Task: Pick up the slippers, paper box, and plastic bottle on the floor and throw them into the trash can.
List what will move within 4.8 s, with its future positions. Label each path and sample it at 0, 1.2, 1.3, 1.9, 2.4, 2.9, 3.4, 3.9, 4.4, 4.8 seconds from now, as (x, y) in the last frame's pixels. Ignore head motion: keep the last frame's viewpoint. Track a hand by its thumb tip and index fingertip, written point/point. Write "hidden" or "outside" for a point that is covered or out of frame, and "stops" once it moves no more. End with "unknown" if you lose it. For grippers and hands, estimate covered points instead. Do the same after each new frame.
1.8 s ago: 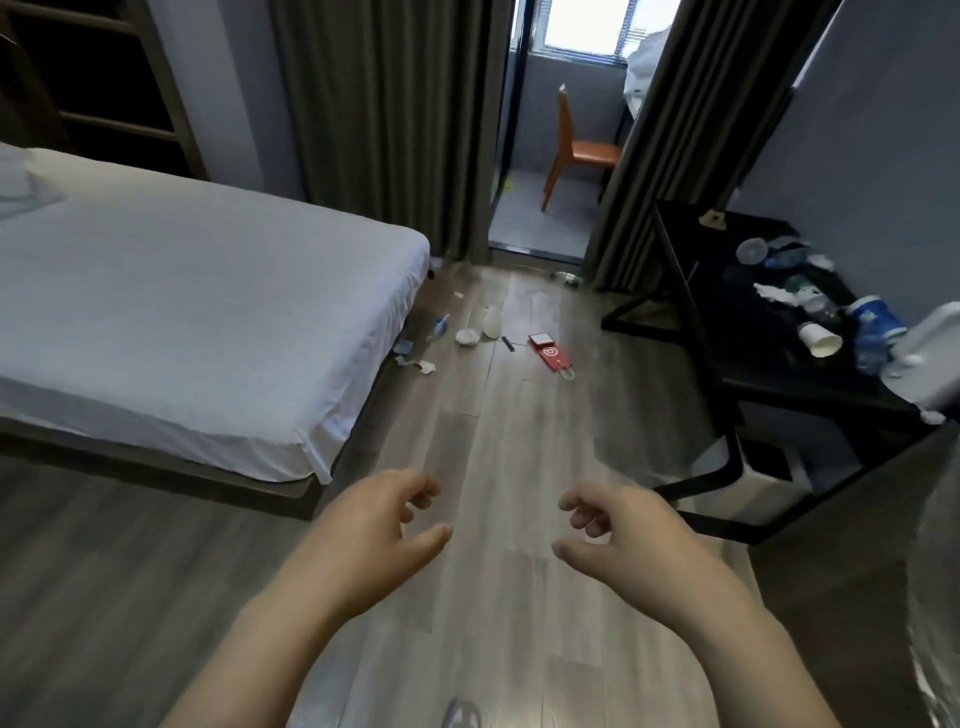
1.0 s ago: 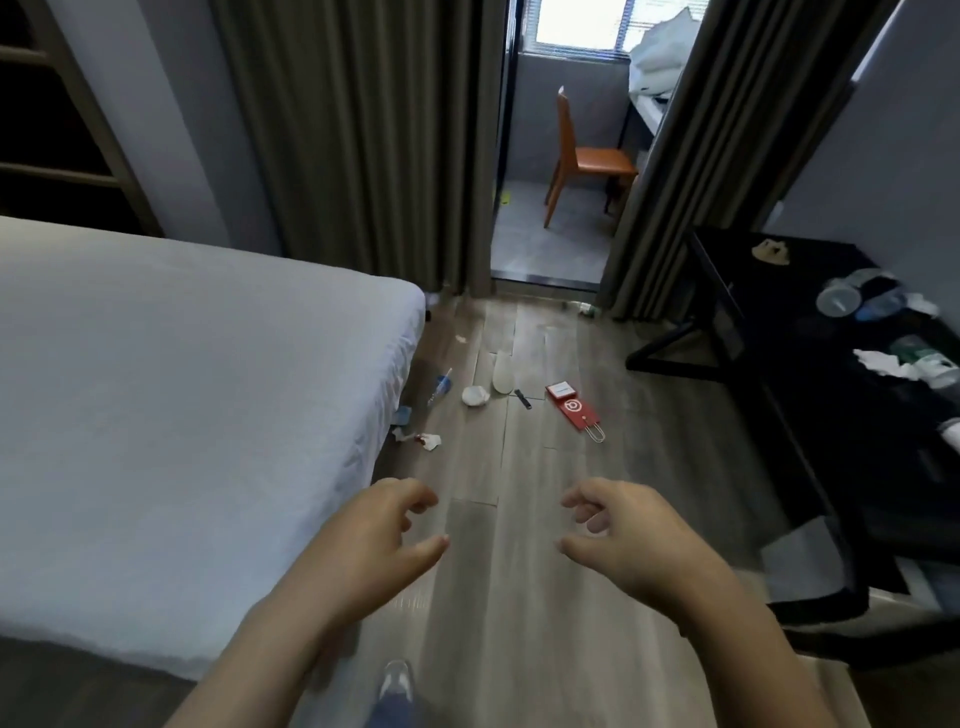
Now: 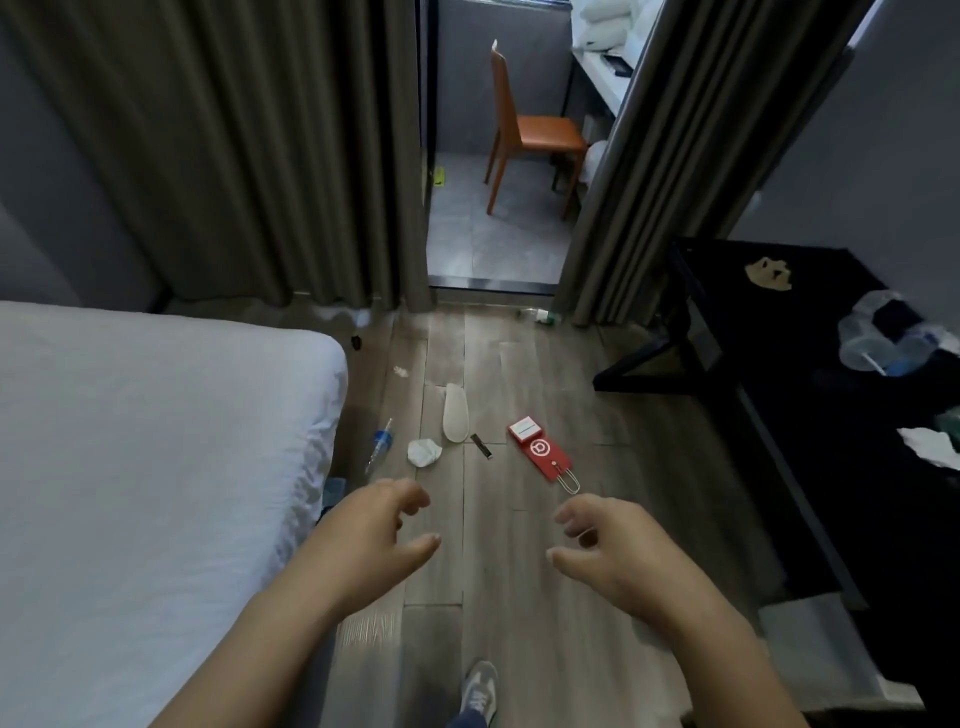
red paper bag: (540, 449) (540, 449) (540, 449) (540, 449) (542, 443) (541, 450) (501, 459) (504, 469) stops
left hand: (444, 529)/(438, 499) (429, 354)/(426, 351) (429, 363)/(426, 361) (446, 434)/(443, 431) (464, 439)/(461, 435) (470, 444)/(470, 440) (452, 453)/(452, 450) (435, 453)/(432, 454) (419, 458)/(415, 451) (432, 464)/(423, 438)
right hand: (546, 545)/(548, 510) (481, 353)/(487, 348) (481, 359)/(486, 353) (485, 430)/(488, 423) (503, 438)/(508, 431) (515, 451)/(539, 430) (477, 445)/(500, 427) (471, 455)/(489, 430) (470, 450)/(482, 437) (471, 450)/(483, 437)

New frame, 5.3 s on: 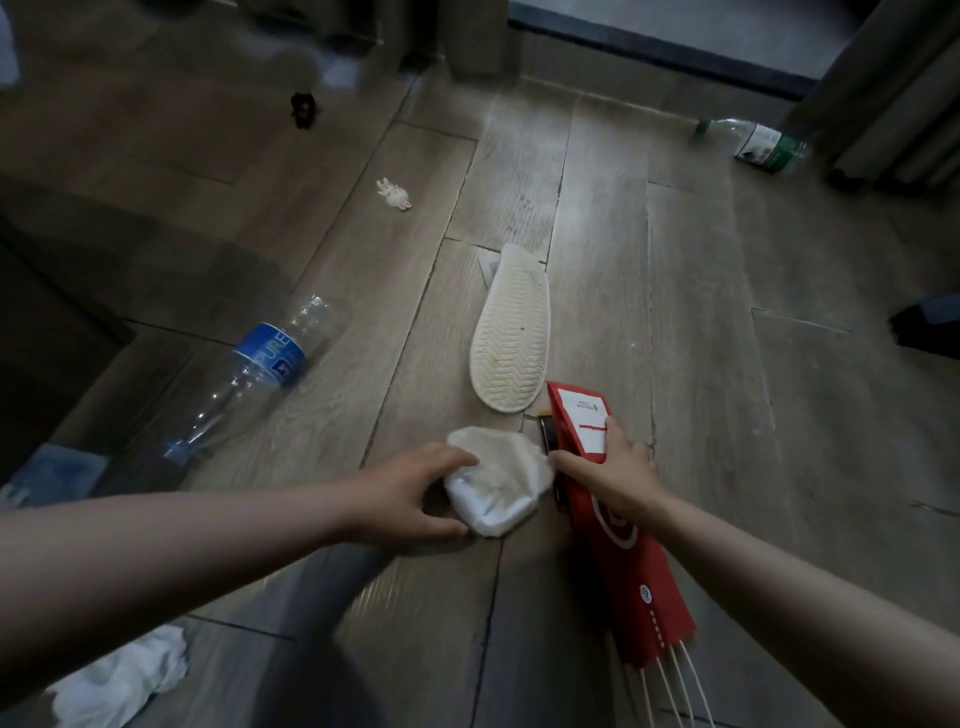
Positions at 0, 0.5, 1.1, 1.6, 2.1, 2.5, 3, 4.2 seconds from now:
clear plastic bottle with blue label: (252, 375) (252, 375) (252, 375) (252, 375) (252, 375) (252, 375) (261, 364) (415, 69)
red paper bag: (615, 522) (543, 536) (519, 559) (518, 556) (471, 622) (483, 578) (473, 581) (910, 11)
crumpled white tissue: (497, 479) (445, 494) (416, 535) (414, 540) (370, 578) (382, 547) (381, 553) (643, 47)
black sachet with orange ends: (550, 447) (535, 437) (516, 425) (497, 422) (484, 440) (478, 429) (411, 445) outside
left hand: (468, 529)/(477, 450) (383, 466)/(382, 439) (352, 462)/(351, 438) (347, 460)/(347, 434) (349, 458)/(352, 430) (325, 458)/(327, 429) (288, 426)/(259, 344) outside/(408, 10)
right hand: (546, 454)/(603, 416) (450, 472)/(553, 411) (447, 502)/(517, 431) (464, 497)/(514, 449) (430, 529)/(444, 498) (433, 502)/(454, 450) (433, 491)/(436, 452) (803, 60)/(813, 45)

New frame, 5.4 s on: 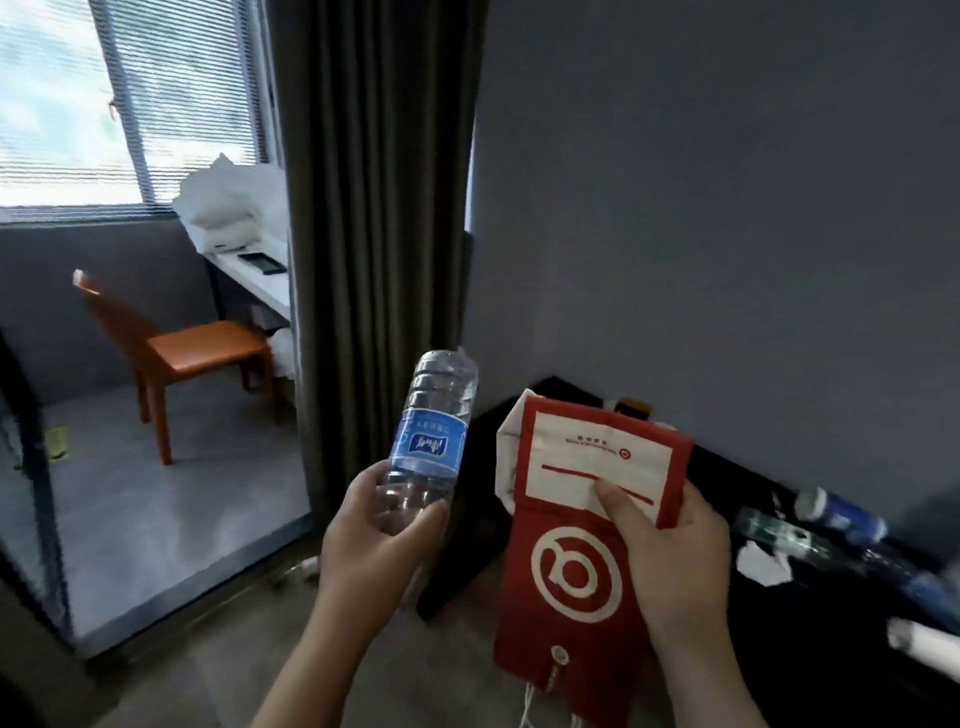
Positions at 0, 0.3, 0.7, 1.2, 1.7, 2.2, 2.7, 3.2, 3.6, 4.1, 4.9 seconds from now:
clear plastic bottle with blue label: (423, 462) (652, 544) outside hidden hidden hidden hidden hidden hidden hidden hidden
red paper bag: (579, 563) outside hidden hidden hidden hidden hidden hidden hidden hidden hidden
crumpled white tissue: (510, 450) (772, 574) hidden hidden hidden hidden hidden hidden hidden hidden hidden
black sachet with orange ends: (631, 410) outside hidden hidden hidden hidden hidden hidden hidden hidden hidden
left hand: (450, 512)/(414, 463) (661, 619)/(642, 546) outside unknown
right hand: (601, 479)/(610, 470) (934, 684)/outside unknown

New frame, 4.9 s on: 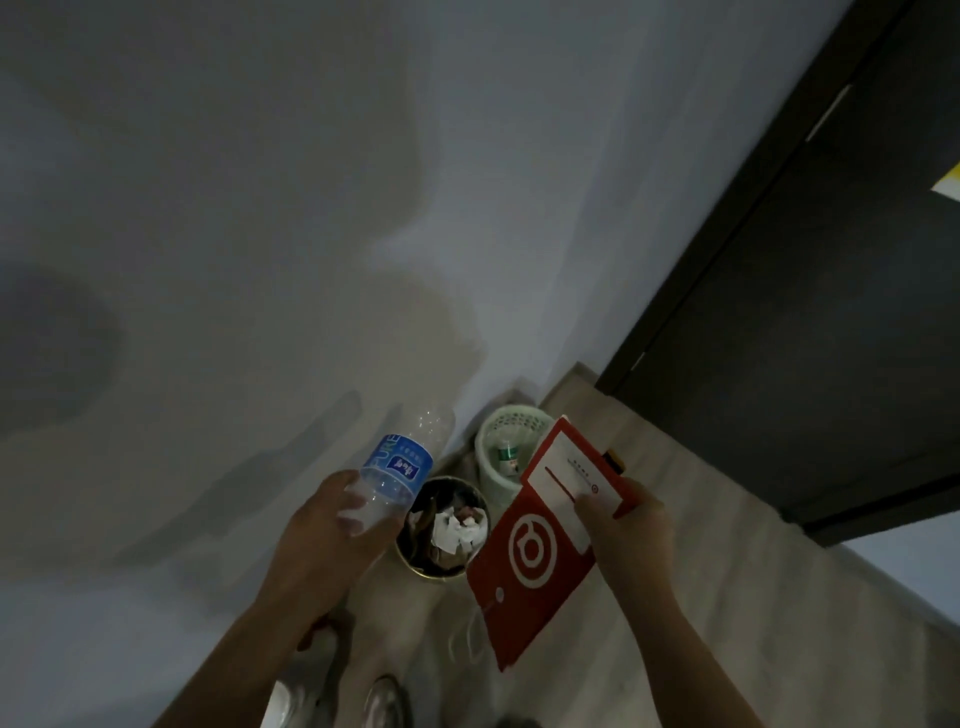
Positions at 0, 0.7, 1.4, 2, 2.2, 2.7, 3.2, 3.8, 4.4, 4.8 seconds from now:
clear plastic bottle with blue label: (390, 477) (393, 522) (376, 563) (396, 552) (404, 542) (454, 497) (517, 462) (517, 462) hidden hidden
red paper bag: (537, 546) (469, 458) (440, 506) (445, 520) (453, 516) (469, 519) (469, 519) (469, 519) hidden hidden
black sachet with orange ends: (614, 461) (516, 436) hidden hidden hidden hidden hidden hidden hidden hidden
left hand: (402, 516)/(370, 479) (420, 521)/(389, 505) (397, 556)/(371, 539) (413, 546)/(389, 528) (421, 538)/(401, 521) (476, 491)/(455, 479) (524, 442)/(515, 443) (542, 408)/(525, 406) (497, 167)/(484, 109) (445, 78)/outside
right hand: (579, 496)/(590, 482) (498, 448)/(502, 440) (464, 501)/(467, 497) (465, 524)/(486, 514) (476, 518)/(499, 510) (519, 502)/(533, 498) (571, 483)/(584, 480) (585, 441)/(589, 425) (601, 181)/(588, 127) (569, 62)/outside

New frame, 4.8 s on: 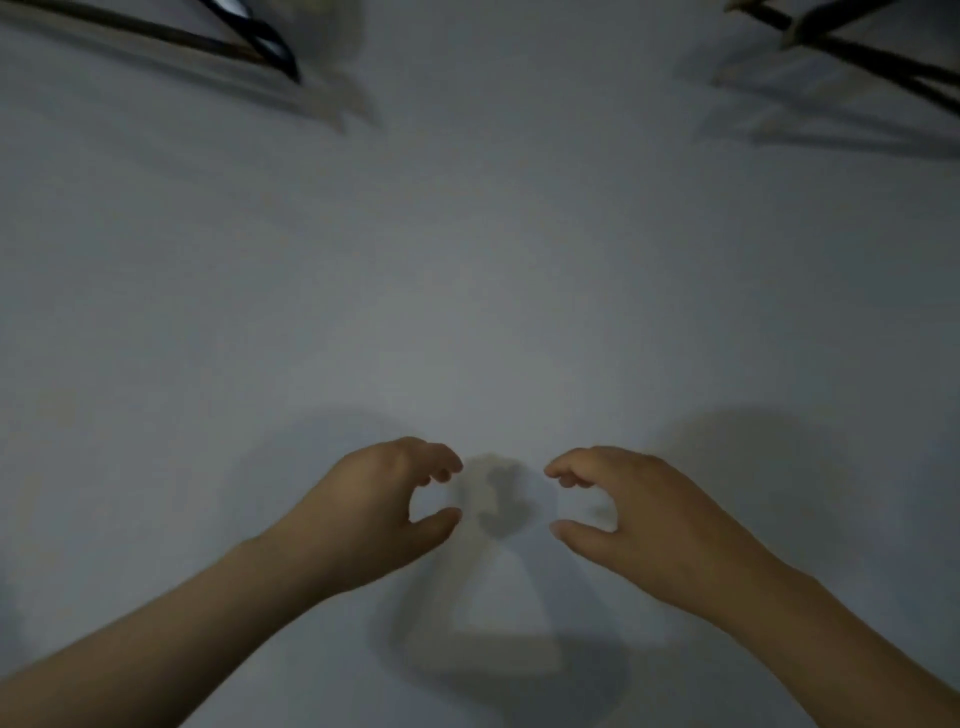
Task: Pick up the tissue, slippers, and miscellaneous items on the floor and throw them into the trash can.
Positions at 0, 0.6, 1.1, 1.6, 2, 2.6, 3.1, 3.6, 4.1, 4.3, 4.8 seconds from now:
right hand: (547, 519)/(537, 466) outside unknown

